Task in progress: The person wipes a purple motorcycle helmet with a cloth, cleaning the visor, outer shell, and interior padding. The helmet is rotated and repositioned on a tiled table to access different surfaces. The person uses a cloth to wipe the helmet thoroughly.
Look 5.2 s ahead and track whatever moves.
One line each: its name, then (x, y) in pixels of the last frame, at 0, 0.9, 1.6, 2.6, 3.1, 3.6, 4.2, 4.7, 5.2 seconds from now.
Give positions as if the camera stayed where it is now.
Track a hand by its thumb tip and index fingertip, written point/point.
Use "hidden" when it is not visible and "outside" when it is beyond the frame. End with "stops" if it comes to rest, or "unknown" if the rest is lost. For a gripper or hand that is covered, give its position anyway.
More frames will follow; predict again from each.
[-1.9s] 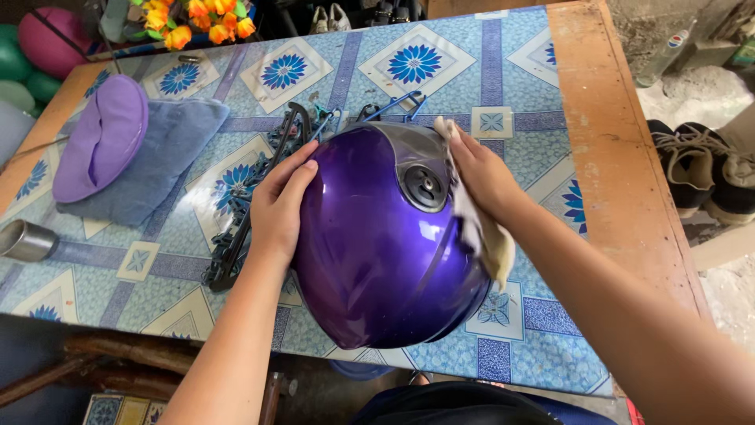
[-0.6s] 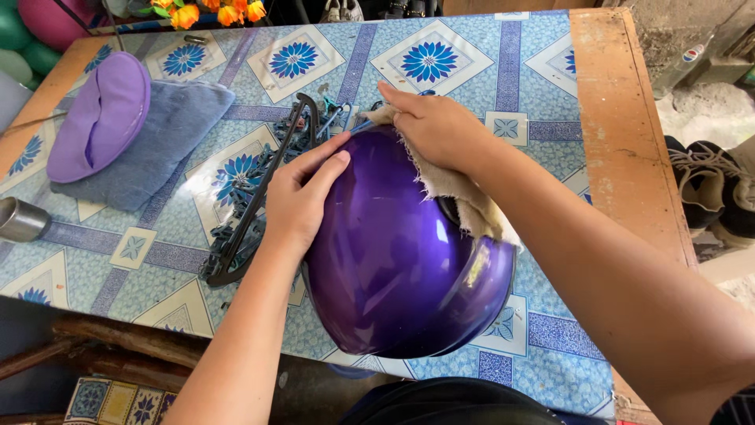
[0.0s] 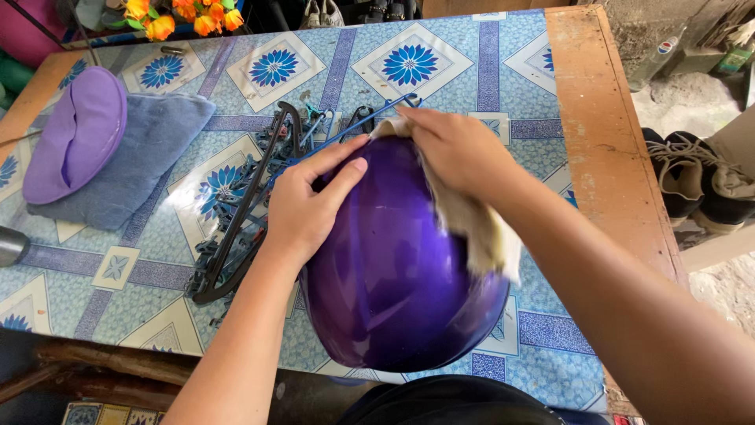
purple motorcycle helmet: (399, 250) (482, 210) (516, 207) (519, 205) (514, 214) (528, 226) (503, 215) (525, 223) (520, 210)
beige cleaning cloth: (470, 213) (628, 191) (618, 223) (654, 269) (646, 307) (532, 137) (536, 152) (446, 204) (434, 206)
left hand: (361, 166)/(361, 141) (398, 210)/(401, 152) (494, 136)/(486, 90) (351, 123)/(384, 105) (369, 109)/(393, 78) (461, 102)/(474, 68) (448, 112)/(464, 77) (444, 103)/(464, 75) (416, 96)/(434, 71)
right hand: (424, 132)/(410, 114) (622, 76)/(603, 90) (660, 95)/(643, 94) (747, 161)/(726, 136) (726, 207)/(673, 196) (613, 123)/(592, 120) (488, 95)/(475, 99) (477, 222)/(456, 194) (459, 239)/(453, 224)

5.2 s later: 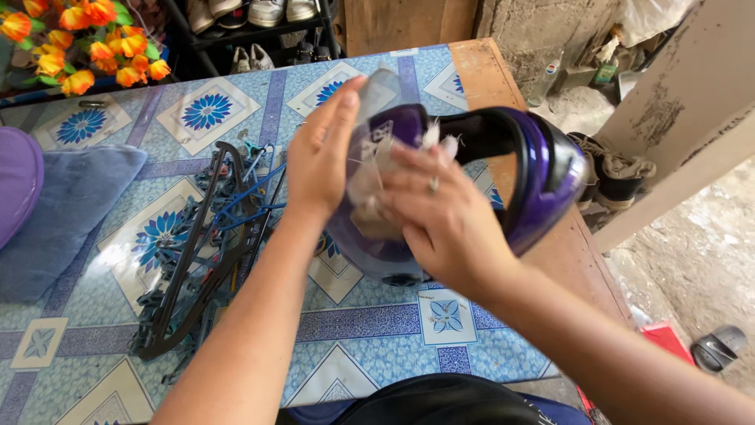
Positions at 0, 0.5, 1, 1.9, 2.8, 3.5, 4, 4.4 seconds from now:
purple motorcycle helmet: (451, 187) (438, 183) (439, 187) (431, 172) (429, 168) (422, 165) (413, 165) (408, 167)
beige cleaning cloth: (380, 189) (598, 172) (561, 251) (492, 298) (512, 258) (509, 274) (506, 267) (496, 256)
left hand: (352, 99)/(363, 82) (339, 82)/(352, 73) (332, 82)/(351, 70) (536, 269)/(462, 162) (454, 282)/(435, 174) (469, 299)/(423, 164) (452, 277)/(408, 179) (443, 289)/(395, 170)
right hand: (405, 214)/(398, 202) (668, 116)/(651, 104) (593, 137)/(546, 176) (535, 198)/(490, 195) (489, 270)/(465, 161) (465, 268)/(449, 169) (472, 262)/(473, 158) (467, 263)/(459, 163)

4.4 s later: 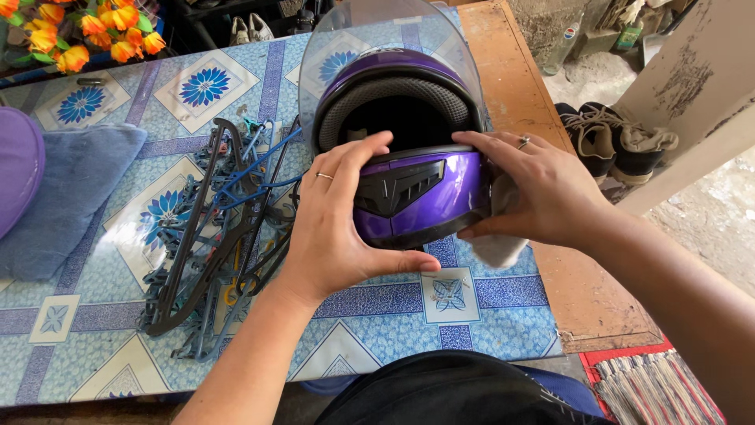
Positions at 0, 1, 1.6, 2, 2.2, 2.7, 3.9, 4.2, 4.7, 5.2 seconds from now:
purple motorcycle helmet: (401, 142) (416, 137) (410, 137) (402, 137) (411, 127) (416, 120) (360, 129) (367, 136) (381, 145) (409, 162)
beige cleaning cloth: (498, 236) (529, 265) (566, 175) (489, 115) (455, 89) (462, 143) (439, 104) (452, 129) (483, 85) (487, 46)
left hand: (438, 274)/(385, 146) (388, 126)/(407, 146) (403, 139)/(416, 151) (423, 138)/(375, 84) (436, 128)/(371, 60) (428, 117)/(418, 96) (403, 123)/(375, 100) (425, 136)/(399, 107) (444, 154)/(372, 104) (541, 227)/(511, 149)
right hand: (467, 244)/(458, 135) (430, 239)/(459, 130) (539, 115)/(514, 52) unknown

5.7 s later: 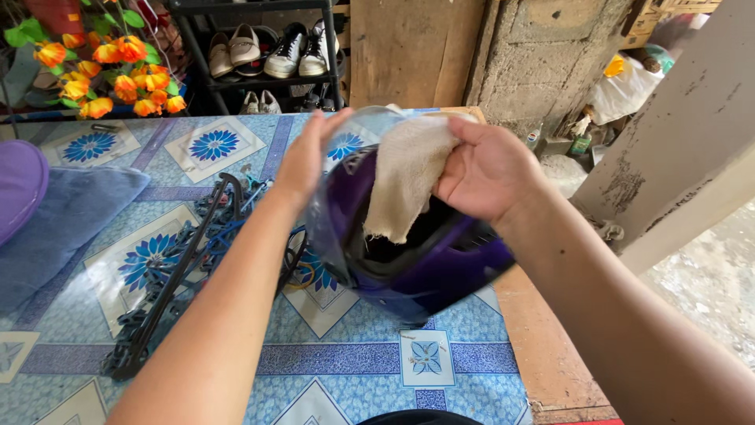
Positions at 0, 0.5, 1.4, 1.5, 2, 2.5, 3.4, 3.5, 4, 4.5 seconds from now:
purple motorcycle helmet: (407, 227) (446, 241) (440, 235) (444, 234) (443, 246) (439, 241) (440, 234) (443, 233) (454, 241) (455, 239)
beige cleaning cloth: (407, 171) (424, 191) (412, 225) (427, 200) (434, 175) (417, 218) (395, 223) (403, 227) (460, 146) (420, 224)
left hand: (325, 115)/(354, 111) (411, 131)/(424, 120) (420, 132)/(432, 117) (418, 128)/(431, 115) (434, 158)/(444, 136) (399, 133)/(412, 119) (385, 135)/(395, 119) (389, 132)/(400, 117) (437, 140)/(450, 123) (432, 132)/(442, 119)
right hand: (455, 117)/(419, 118) (431, 136)/(344, 194) (480, 97)/(367, 155) (543, 76)/(406, 133) (490, 113)/(418, 131) (555, 106)/(397, 157) (460, 144)/(361, 187) (466, 160)/(371, 206) (580, 83)/(479, 94) (471, 165)/(389, 190)

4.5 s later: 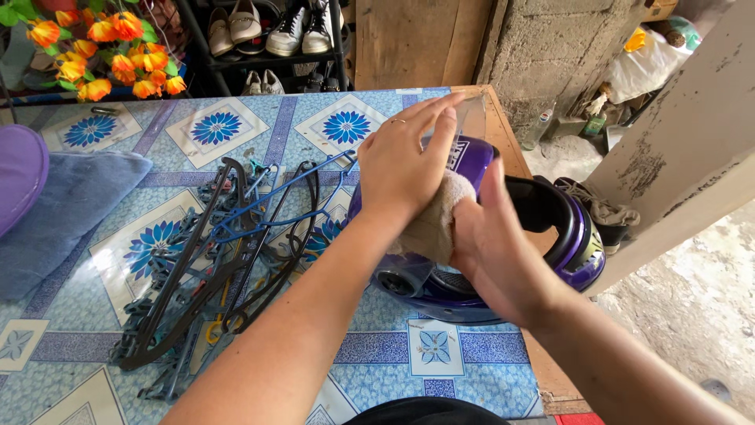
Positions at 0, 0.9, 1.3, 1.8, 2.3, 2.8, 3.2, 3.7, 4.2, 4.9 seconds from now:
purple motorcycle helmet: (472, 230) (476, 247) (467, 240) (466, 224) (478, 231) (473, 231) (479, 227) (473, 238) (483, 231) (460, 239)
beige cleaning cloth: (436, 218) (492, 128) (471, 123) (450, 201) (417, 234) (474, 148) (430, 230) (482, 171) (427, 243) (429, 240)
left hand: (449, 113)/(459, 97) (481, 140)/(489, 115) (463, 137)/(467, 111) (432, 110)/(442, 93) (446, 118)/(454, 96) (455, 121)/(461, 99) (445, 112)/(456, 95) (466, 139)/(470, 114) (438, 128)/(446, 106) (441, 140)/(449, 112)
right hand: (497, 154)/(400, 179) (565, 51)/(436, 107) (548, 90)/(459, 127) (604, 103)/(429, 159) (486, 100)/(405, 143) (634, 37)/(465, 79) (507, 84)/(389, 126) (668, 60)/(484, 107) (504, 111)/(390, 154) (527, 72)/(429, 110)

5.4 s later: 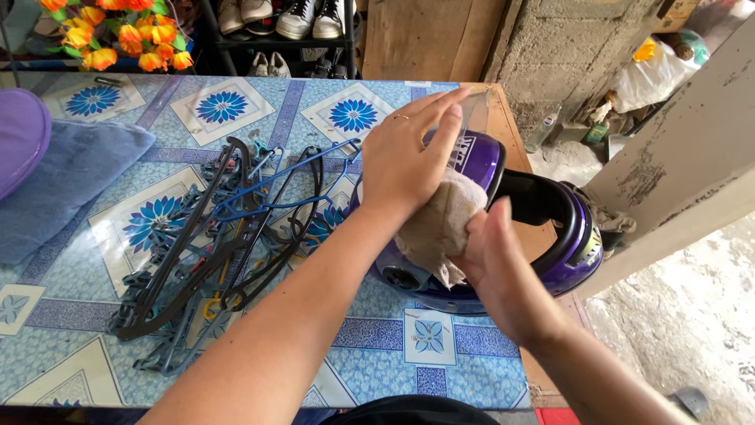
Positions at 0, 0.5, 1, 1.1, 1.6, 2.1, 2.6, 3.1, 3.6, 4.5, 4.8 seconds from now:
purple motorcycle helmet: (474, 227) (477, 231) (468, 226) (466, 223) (482, 227) (482, 229) (482, 235) (485, 240) (489, 239) (489, 243) (468, 224)
beige cleaning cloth: (439, 224) (504, 119) (447, 160) (461, 121) (493, 113) (477, 128) (487, 113) (486, 120) (490, 121) (495, 122) (437, 166)
left hand: (456, 109)/(465, 90) (486, 129)/(498, 108) (453, 111)/(468, 98) (453, 111)/(471, 99) (475, 115)/(490, 104) (469, 102)/(483, 91) (476, 111)/(493, 98) (468, 116)/(482, 101) (496, 116)/(507, 105) (478, 126)/(486, 108) (429, 104)/(440, 89)
right hand: (513, 196)/(427, 196) (611, 68)/(495, 79) (579, 50)/(442, 80) (574, 71)/(463, 90) (586, 79)/(490, 83) (584, 92)/(452, 100) (596, 60)/(472, 84) (549, 74)/(417, 111) (581, 74)/(470, 89) (539, 86)/(431, 109) (545, 51)/(409, 106)

